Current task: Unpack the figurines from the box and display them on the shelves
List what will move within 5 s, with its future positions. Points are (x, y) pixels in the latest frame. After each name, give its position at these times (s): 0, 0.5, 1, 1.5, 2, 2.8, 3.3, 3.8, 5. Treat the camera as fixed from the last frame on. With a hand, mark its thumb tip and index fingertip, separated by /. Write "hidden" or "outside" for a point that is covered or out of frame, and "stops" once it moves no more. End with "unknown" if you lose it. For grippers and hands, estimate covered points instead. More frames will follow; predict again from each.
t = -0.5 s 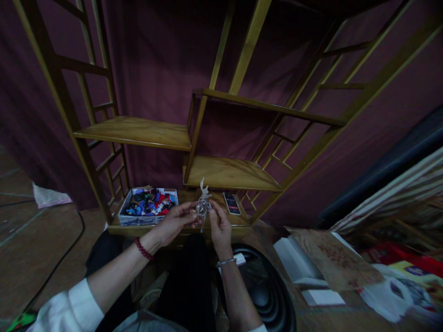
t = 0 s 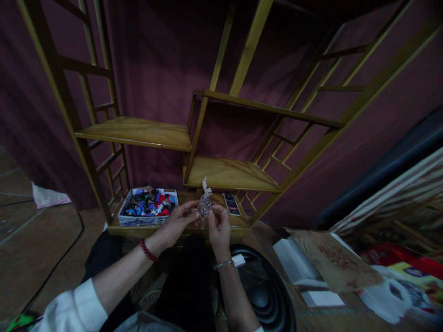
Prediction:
clear crystal deer figurine: (205, 202) (208, 200) (209, 198) (211, 198) (215, 200) (218, 201) (219, 201) stops
left hand: (201, 213)/(204, 203) (207, 211)/(208, 202) (207, 210)/(207, 201) (209, 210)/(210, 201) (209, 209)/(212, 200) (209, 206)/(212, 199) (210, 204)/(211, 197) (210, 203)/(212, 201) (207, 207)/(208, 205)
right hand: (210, 213)/(211, 209) (214, 214)/(209, 210) (212, 213)/(207, 208) (212, 213)/(207, 209) (216, 212)/(210, 211) (220, 213)/(214, 220) (220, 212)/(217, 221) (219, 213)/(216, 216) (222, 210)/(222, 209)

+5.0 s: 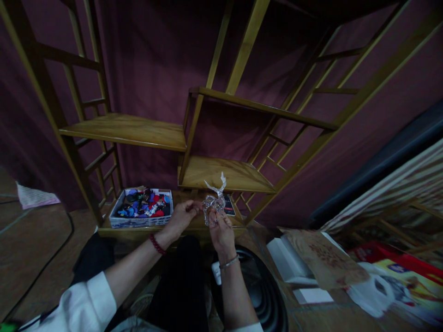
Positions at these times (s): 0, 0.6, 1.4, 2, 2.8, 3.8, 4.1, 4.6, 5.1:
clear crystal deer figurine: (217, 202) (217, 200) (217, 199) (216, 199) (211, 198) (219, 194) (218, 192) (224, 191) (233, 188)
left hand: (201, 209)/(203, 207) (205, 204)/(204, 205) (208, 212)/(208, 203) (202, 202)/(205, 199) (207, 207)/(205, 205) (216, 203)/(215, 200) (216, 203)/(216, 200) (221, 200)/(221, 198) (228, 195)/(229, 193)
right hand: (216, 212)/(216, 211) (215, 211)/(213, 215) (216, 209)/(213, 214) (215, 211)/(214, 209) (214, 208)/(208, 213) (223, 211)/(223, 209) (228, 213)/(225, 210) (230, 206)/(228, 201) (244, 194)/(239, 189)

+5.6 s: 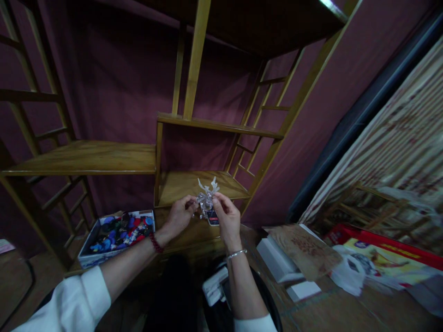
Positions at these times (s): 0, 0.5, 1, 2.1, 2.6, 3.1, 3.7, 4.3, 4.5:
clear crystal deer figurine: (206, 198) (207, 196) (209, 190) (224, 180) (245, 167) (262, 152) (274, 128) (273, 111) (272, 104)
left hand: (198, 205)/(200, 204) (200, 202)/(202, 201) (203, 198)/(204, 197) (220, 190)/(220, 189) (235, 179)/(239, 179) (245, 167)/(249, 161) (267, 143)/(266, 150) (279, 123)/(271, 131) (281, 119)/(274, 124)
right hand: (214, 200)/(214, 194) (218, 191)/(215, 188) (219, 198)/(214, 194) (225, 194)/(220, 191) (246, 184)/(240, 180) (264, 168)/(258, 168) (273, 144)/(266, 146) (272, 126)/(266, 132) (270, 119)/(265, 126)

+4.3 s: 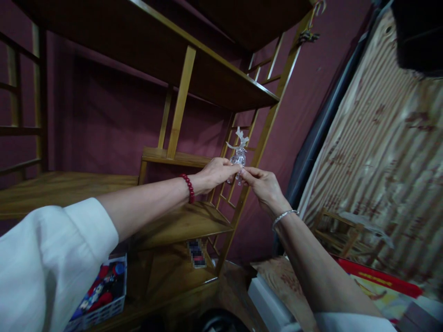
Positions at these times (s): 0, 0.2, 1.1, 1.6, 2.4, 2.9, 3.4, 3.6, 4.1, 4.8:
clear crystal deer figurine: (239, 157) (238, 151) (236, 141) (231, 141) (227, 144) stops
left hand: (244, 168)/(240, 173) (245, 164)/(240, 167) (242, 151)/(236, 152) (239, 148)/(234, 152) (230, 152)/(230, 153) (228, 158)/(230, 156) (228, 154)/(230, 154) (230, 154)/(231, 155) (231, 155)/(232, 156) (228, 156)/(229, 155)
right hand: (239, 169)/(236, 172) (237, 163)/(235, 166) (232, 150)/(234, 154) (228, 149)/(230, 153) (225, 153)/(227, 155) (224, 154)/(226, 157) (222, 155)/(225, 158) (222, 156)/(226, 158) (221, 157)/(225, 159) (224, 160)/(227, 159)

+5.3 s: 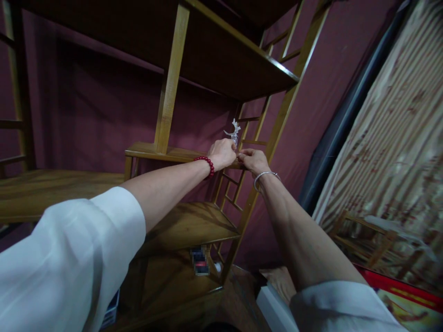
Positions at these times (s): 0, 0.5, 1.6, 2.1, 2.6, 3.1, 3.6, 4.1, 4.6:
left hand: (233, 155)/(237, 152) (232, 185)/(240, 188) (217, 172)/(226, 175) (213, 156)/(219, 156) (215, 159)/(218, 159) (213, 157)/(218, 157) (211, 173)/(217, 175) (176, 207)/(188, 207) (136, 243)/(146, 246)

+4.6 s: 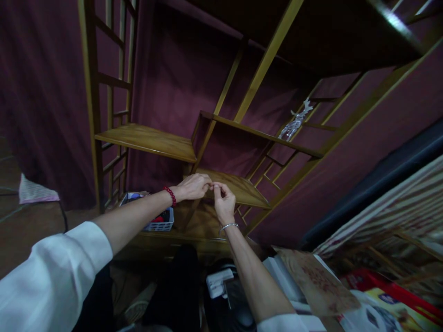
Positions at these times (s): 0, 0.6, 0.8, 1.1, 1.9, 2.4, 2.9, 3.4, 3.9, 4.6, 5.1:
left hand: (207, 185)/(212, 190) (204, 200)/(205, 202) (202, 204)/(203, 206) (190, 214)/(194, 213) (147, 228)/(152, 221) (150, 222)/(148, 223) (152, 222)/(148, 225) (153, 226)/(149, 224) (151, 229)/(150, 222) (146, 216)/(148, 216) (146, 221)/(148, 216)
right hand: (217, 186)/(212, 185) (210, 202)/(205, 200) (207, 207)/(202, 203) (194, 216)/(191, 211) (161, 227)/(156, 222) (158, 221)/(156, 223) (154, 217)/(155, 224) (157, 219)/(153, 216) (153, 221)/(151, 222) (157, 217)/(154, 216) (155, 218)/(155, 213)

